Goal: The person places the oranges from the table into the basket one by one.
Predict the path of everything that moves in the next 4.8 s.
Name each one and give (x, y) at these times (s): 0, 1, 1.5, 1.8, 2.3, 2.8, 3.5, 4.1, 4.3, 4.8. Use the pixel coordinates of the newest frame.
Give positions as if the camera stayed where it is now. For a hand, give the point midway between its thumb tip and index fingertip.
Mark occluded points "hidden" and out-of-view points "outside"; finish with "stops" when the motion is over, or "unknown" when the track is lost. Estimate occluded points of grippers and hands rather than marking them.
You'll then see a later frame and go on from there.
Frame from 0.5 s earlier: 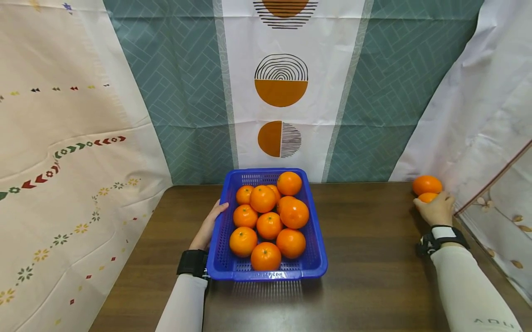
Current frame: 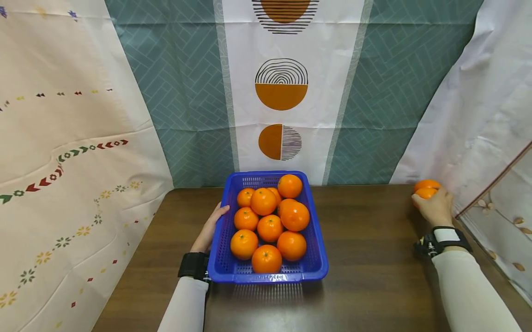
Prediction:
small orange: (426, 196) (389, 172) (383, 174) (377, 169) (344, 165) (307, 164) (260, 185) (244, 208) (241, 218) (239, 218)
right hand: (426, 192) (388, 165) (379, 167) (372, 163) (338, 161) (299, 162) (252, 184) (235, 209) (231, 218) (228, 218)

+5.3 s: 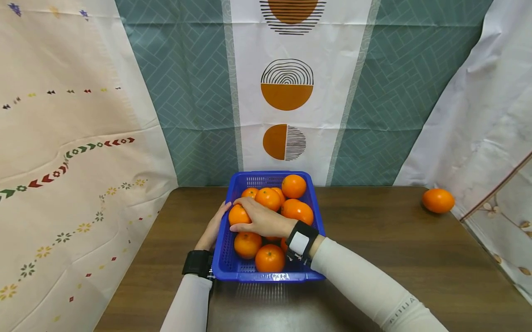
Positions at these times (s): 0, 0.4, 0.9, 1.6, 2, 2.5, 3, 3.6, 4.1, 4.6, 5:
right hand: (229, 217) (228, 217) (229, 210) (260, 177) (293, 161) (329, 160) (359, 165) (390, 176) (416, 181) (431, 187) (433, 188)

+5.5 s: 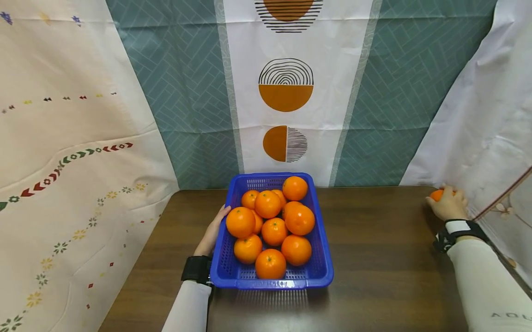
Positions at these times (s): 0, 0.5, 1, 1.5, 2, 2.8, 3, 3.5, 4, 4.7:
large deep-colored orange: (441, 199) (442, 206) (440, 209) (424, 197) (400, 188) (364, 182) (358, 182) (336, 180) (312, 191) (273, 211)
right hand: (437, 194) (437, 199) (434, 202) (420, 188) (394, 178) (354, 176) (348, 175) (325, 171) (301, 185) (260, 209)

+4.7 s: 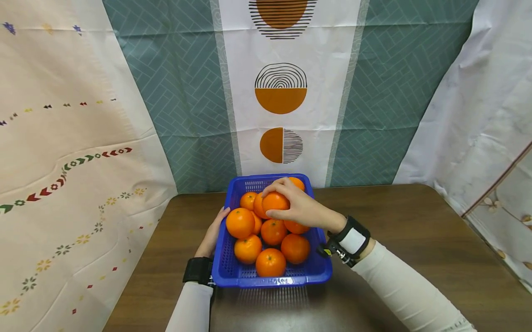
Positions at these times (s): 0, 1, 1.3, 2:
large deep-colored orange: (276, 206) (268, 236) stops
right hand: (262, 206) (256, 248) (255, 249) (254, 243)

